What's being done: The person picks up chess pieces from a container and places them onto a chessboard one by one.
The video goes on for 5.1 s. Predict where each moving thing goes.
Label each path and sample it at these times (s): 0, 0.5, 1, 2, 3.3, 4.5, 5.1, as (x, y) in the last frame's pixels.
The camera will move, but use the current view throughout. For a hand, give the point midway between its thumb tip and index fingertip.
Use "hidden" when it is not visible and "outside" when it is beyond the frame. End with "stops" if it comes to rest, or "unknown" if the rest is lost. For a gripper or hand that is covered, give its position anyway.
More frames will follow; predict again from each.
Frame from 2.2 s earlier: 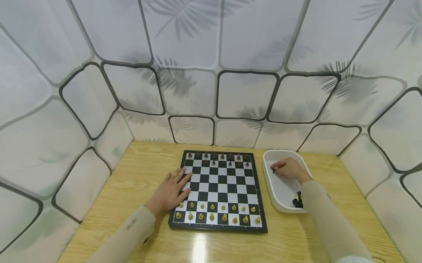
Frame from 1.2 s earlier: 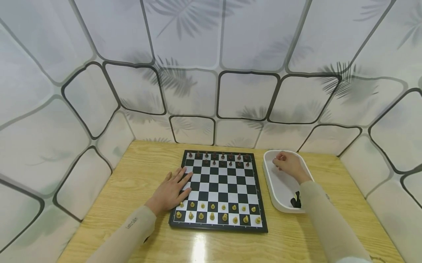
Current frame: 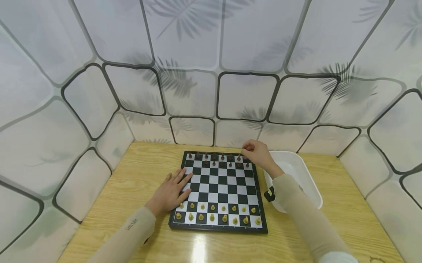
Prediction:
dark brown chess pawn: (243, 150) (223, 151) (210, 152) (199, 158) (198, 162) stops
right hand: (242, 150) (221, 151) (208, 152) (197, 159) (196, 162) (213, 143) (257, 143)

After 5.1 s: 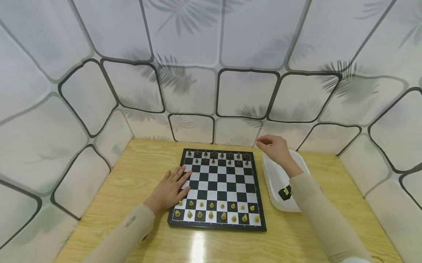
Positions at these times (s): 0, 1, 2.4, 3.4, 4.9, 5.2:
dark brown chess pawn: hidden hidden (269, 168) (275, 160) (219, 151) (206, 152)
right hand: (257, 142) (269, 162) (269, 171) (270, 154) (217, 150) (205, 152)

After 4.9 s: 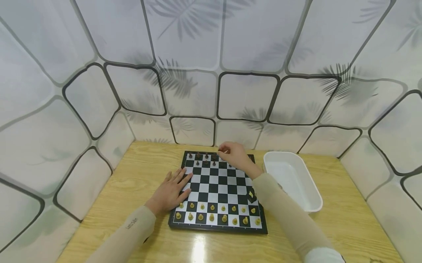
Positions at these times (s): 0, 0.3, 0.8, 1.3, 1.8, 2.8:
dark brown chess pawn: (220, 153) (207, 154) (195, 155) (189, 160) (189, 162) (189, 164)
right hand: (218, 152) (206, 154) (194, 156) (188, 159) stops

